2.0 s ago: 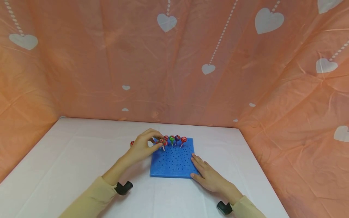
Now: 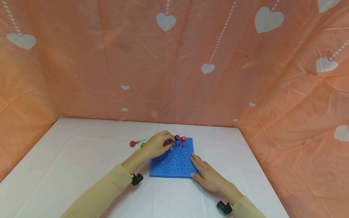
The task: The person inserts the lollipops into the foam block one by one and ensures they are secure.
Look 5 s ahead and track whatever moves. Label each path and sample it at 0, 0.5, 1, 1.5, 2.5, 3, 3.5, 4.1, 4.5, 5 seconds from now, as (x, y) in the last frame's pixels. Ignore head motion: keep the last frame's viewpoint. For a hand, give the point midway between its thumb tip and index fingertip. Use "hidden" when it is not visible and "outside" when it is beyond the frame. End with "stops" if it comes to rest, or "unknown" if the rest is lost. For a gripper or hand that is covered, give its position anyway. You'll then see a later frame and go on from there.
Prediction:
red wrapped lollipop: (133, 144) (133, 144) (133, 144) (133, 144) (133, 144) (133, 144) (133, 143) (132, 141) (134, 136) (140, 132)
left hand: (171, 144) (172, 146) (170, 141) (156, 134) (132, 140) (131, 146) (131, 145) (132, 142) (134, 137) (140, 133)

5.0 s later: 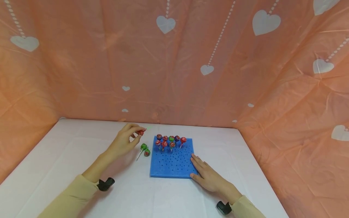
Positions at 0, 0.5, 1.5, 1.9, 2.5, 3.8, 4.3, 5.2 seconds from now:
red wrapped lollipop: (141, 133) (151, 130) (175, 134) (178, 138) (178, 142) (178, 145) stops
left hand: (140, 133) (150, 131) (175, 134) (178, 139) (177, 143) (178, 146) (173, 142) (147, 135)

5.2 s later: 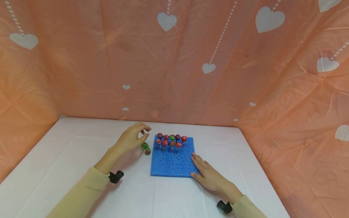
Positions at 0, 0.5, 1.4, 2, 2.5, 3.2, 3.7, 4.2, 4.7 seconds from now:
green wrapped lollipop: (145, 145) (145, 145) (145, 145) (145, 142) (147, 137) (160, 132) (172, 134) (182, 138) (184, 141)
left hand: (147, 133) (144, 140) (144, 145) (144, 142) (147, 138) (159, 133) (170, 134) (180, 138) (183, 143)

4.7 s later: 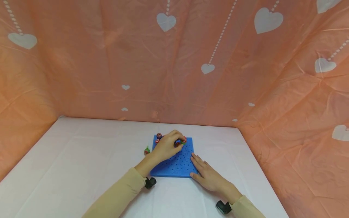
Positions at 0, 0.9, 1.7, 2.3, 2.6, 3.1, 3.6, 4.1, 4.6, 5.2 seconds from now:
green and red wrapped lollipop: (147, 151) (147, 151) (147, 151) (147, 151) (147, 151) (147, 151) (147, 152) (145, 151) (146, 149) (154, 148)
left hand: (182, 143) (182, 145) (182, 147) (167, 138) (152, 137) (145, 151) (145, 154) (145, 154) (145, 150) (153, 148)

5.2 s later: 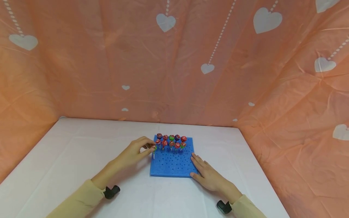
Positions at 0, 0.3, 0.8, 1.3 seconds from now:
green and red wrapped lollipop: (154, 148) (158, 148) (160, 150) (160, 154)
left hand: (153, 148) (157, 149) (159, 151) (160, 154)

